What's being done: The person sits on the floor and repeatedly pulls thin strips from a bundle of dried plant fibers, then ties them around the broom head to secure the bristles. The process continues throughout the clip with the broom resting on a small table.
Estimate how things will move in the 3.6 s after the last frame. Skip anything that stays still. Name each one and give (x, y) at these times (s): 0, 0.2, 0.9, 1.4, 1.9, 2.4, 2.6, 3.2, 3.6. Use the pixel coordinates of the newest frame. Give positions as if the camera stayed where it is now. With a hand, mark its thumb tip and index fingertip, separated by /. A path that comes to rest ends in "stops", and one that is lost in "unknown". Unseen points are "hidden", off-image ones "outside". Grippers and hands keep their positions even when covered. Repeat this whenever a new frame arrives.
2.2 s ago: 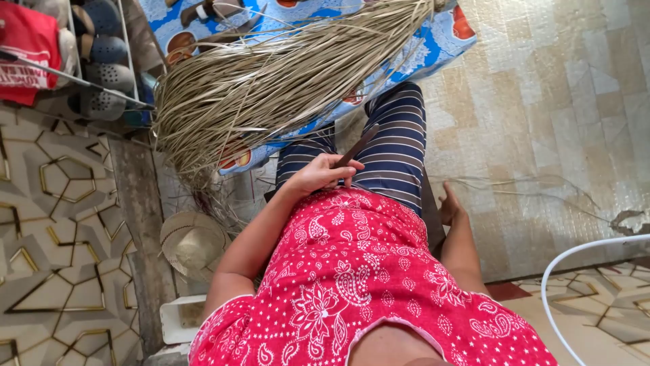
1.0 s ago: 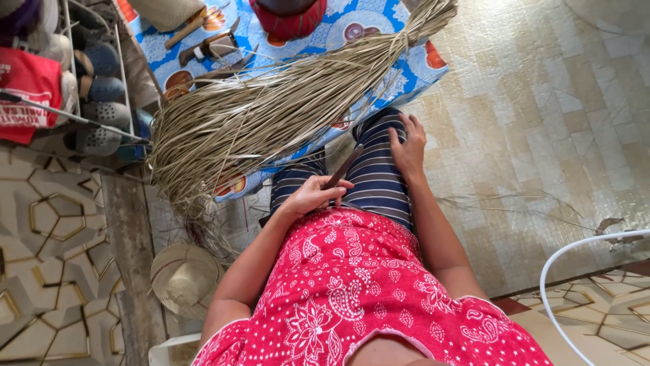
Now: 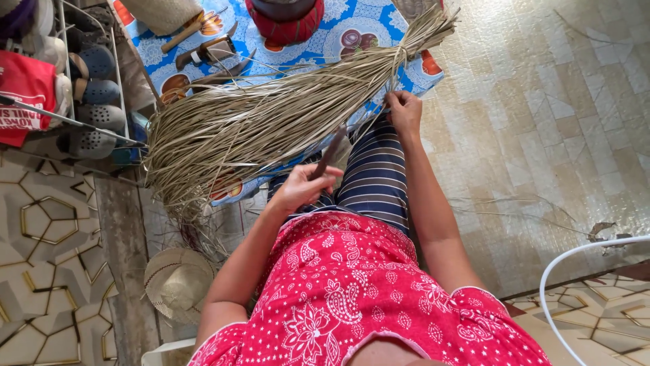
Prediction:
knife with dark handle: (328, 156) (334, 119) (386, 85) (379, 68) (393, 76) (395, 65) (386, 63) (339, 90) (349, 121)
left hand: (333, 179)/(337, 172) (343, 142)/(347, 137) (386, 101)/(381, 97) (375, 93)/(376, 98) (389, 98)/(383, 110) (400, 82)/(393, 90) (396, 77)/(392, 94) (350, 111)/(351, 122) (353, 136)/(356, 137)
right hand: (387, 93)/(385, 96) (380, 98)/(377, 102) (376, 115)/(375, 117) (412, 75)/(398, 50) (404, 75)/(395, 61) (399, 76)/(397, 64) (400, 76)/(397, 63) (402, 74)/(400, 59) (419, 91)/(413, 75)

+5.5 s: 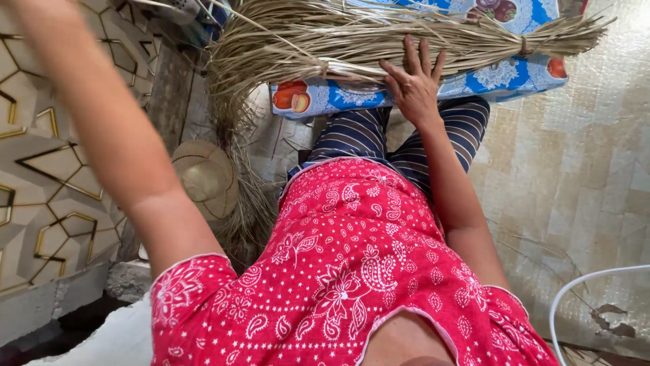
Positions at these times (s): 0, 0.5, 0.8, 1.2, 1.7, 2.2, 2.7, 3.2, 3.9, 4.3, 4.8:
knife with dark handle: hidden hidden hidden (355, 49) (368, 40) (400, 76) (428, 107) (426, 109) (424, 124) (424, 126) (409, 125)
few thin fiber strips: hidden hidden hidden (235, 53) (365, 66) (459, 77) (351, 83) (419, 81) (390, 83) (388, 85) (380, 85)
right hand: (383, 74)/(378, 60) (387, 78)/(379, 61) (389, 91)/(383, 62) (478, 108)/(491, 89) (436, 122)/(439, 108) (445, 127)/(431, 137) (436, 136)/(435, 122) (440, 140)/(440, 136) (429, 135)/(422, 141) (425, 132)/(415, 140) (424, 141)/(420, 148)

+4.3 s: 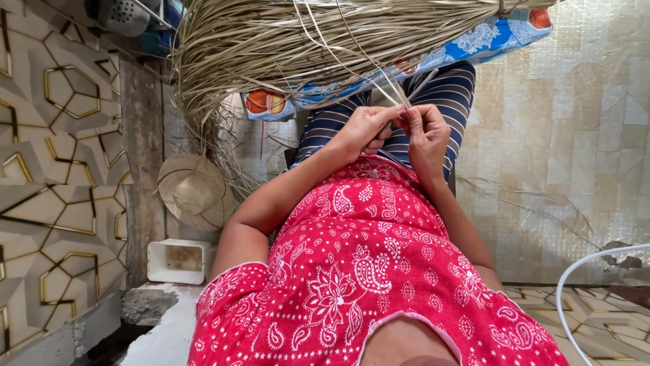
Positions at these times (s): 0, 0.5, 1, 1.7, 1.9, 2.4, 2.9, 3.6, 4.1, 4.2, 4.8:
knife with dark handle: (408, 99) (392, 101) (340, 59) (396, 116) (375, 115) (374, 103) (392, 95) (386, 99) (356, 85) (337, 68) (304, 70)
few thin fiber strips: (364, 61) (355, 63) (344, 69) (366, 60) (384, 54) (375, 58) (352, 63) (341, 64) (332, 75) (329, 73) (352, 76)
left hand: (402, 107)/(401, 123) (392, 101)/(395, 119) (336, 68)/(344, 88) (386, 122)/(374, 142) (369, 128)/(365, 129) (372, 119)/(361, 117) (391, 122)/(383, 99) (385, 108)/(386, 122) (354, 90)/(350, 108) (333, 79)/(341, 91) (303, 81)/(284, 104)
right hand: (410, 106)/(401, 115) (412, 115)/(408, 123) (436, 134)/(432, 139) (424, 109)/(419, 120) (437, 107)/(431, 117) (422, 110)/(417, 117) (398, 115)/(394, 122) (389, 118)/(386, 127) (406, 133)/(405, 141) (413, 134)/(412, 141) (436, 118)/(436, 116)

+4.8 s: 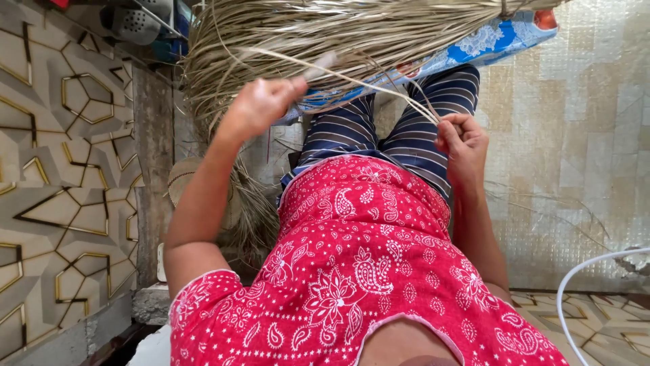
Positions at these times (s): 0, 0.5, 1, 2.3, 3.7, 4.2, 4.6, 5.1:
knife with dark handle: (308, 74) (329, 93) (329, 144) (395, 103) (406, 103) (407, 101) (368, 95) (321, 88)
few thin fiber strips: (355, 80) (378, 58) (373, 56) (330, 75) (355, 62) (350, 63) (332, 74) (387, 60)
left hand: (306, 86)/(288, 108) (306, 115)/(330, 96) (322, 166)/(324, 146) (383, 113)/(380, 139) (398, 120)/(388, 105) (393, 115)/(389, 106) (325, 69)/(328, 74) (299, 82)/(310, 88)
right hand: (441, 121)/(441, 119) (440, 111)/(441, 109) (431, 109)/(432, 109) (411, 135)/(412, 133) (406, 121)/(405, 121) (404, 128)/(403, 127) (430, 134)/(432, 136) (448, 109)/(447, 115)

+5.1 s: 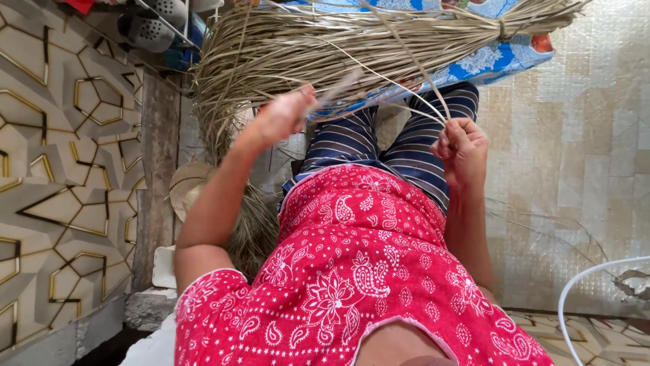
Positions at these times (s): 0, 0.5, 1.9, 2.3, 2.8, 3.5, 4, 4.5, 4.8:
knife with dark handle: (327, 97) (377, 123) (388, 126) (324, 100) (356, 112) (396, 126) (346, 106) (195, 52) (310, 107)
few thin fiber strips: (391, 73) (371, 71) (353, 89) (337, 110) (360, 94) (350, 95) (354, 111) (329, 87) (362, 77)
left hand: (306, 90)/(316, 97) (368, 133)/(359, 140) (378, 135)/(376, 152) (315, 105)/(323, 125) (260, 69)/(273, 94) (383, 133)/(381, 152) (337, 107)/(342, 134) (189, 37)/(211, 74) (304, 114)/(299, 127)
right hand: (449, 121)/(448, 127) (419, 125)/(418, 128) (383, 148)/(381, 150) (414, 157)/(410, 160) (429, 153)/(421, 157) (390, 148)/(384, 149) (415, 152)/(414, 156) (460, 151)/(456, 153) (431, 132)/(428, 130)

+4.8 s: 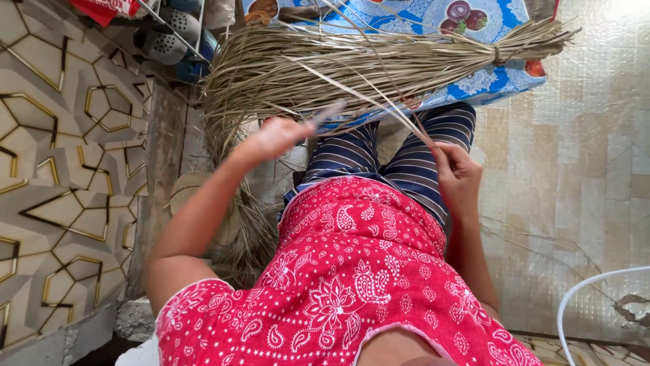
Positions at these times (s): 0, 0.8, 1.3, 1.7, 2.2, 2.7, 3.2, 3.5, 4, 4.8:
knife with dark handle: (317, 120) (303, 100) (293, 86) (408, 134) (429, 136) (412, 138) (413, 139) (379, 133) (302, 94) (410, 141)
few thin fiber strips: (368, 94) (367, 70) (469, 62) (425, 78) (402, 99) (386, 100) (387, 100) (385, 108) (388, 101) (381, 102)
right hand: (432, 148)/(429, 146) (455, 154)/(455, 148) (474, 143)/(487, 131) (460, 141)/(461, 126) (425, 154)/(419, 156) (418, 148)/(410, 155) (413, 151)/(408, 161) (422, 162)/(418, 171) (443, 164)/(436, 172) (412, 156)/(406, 164)

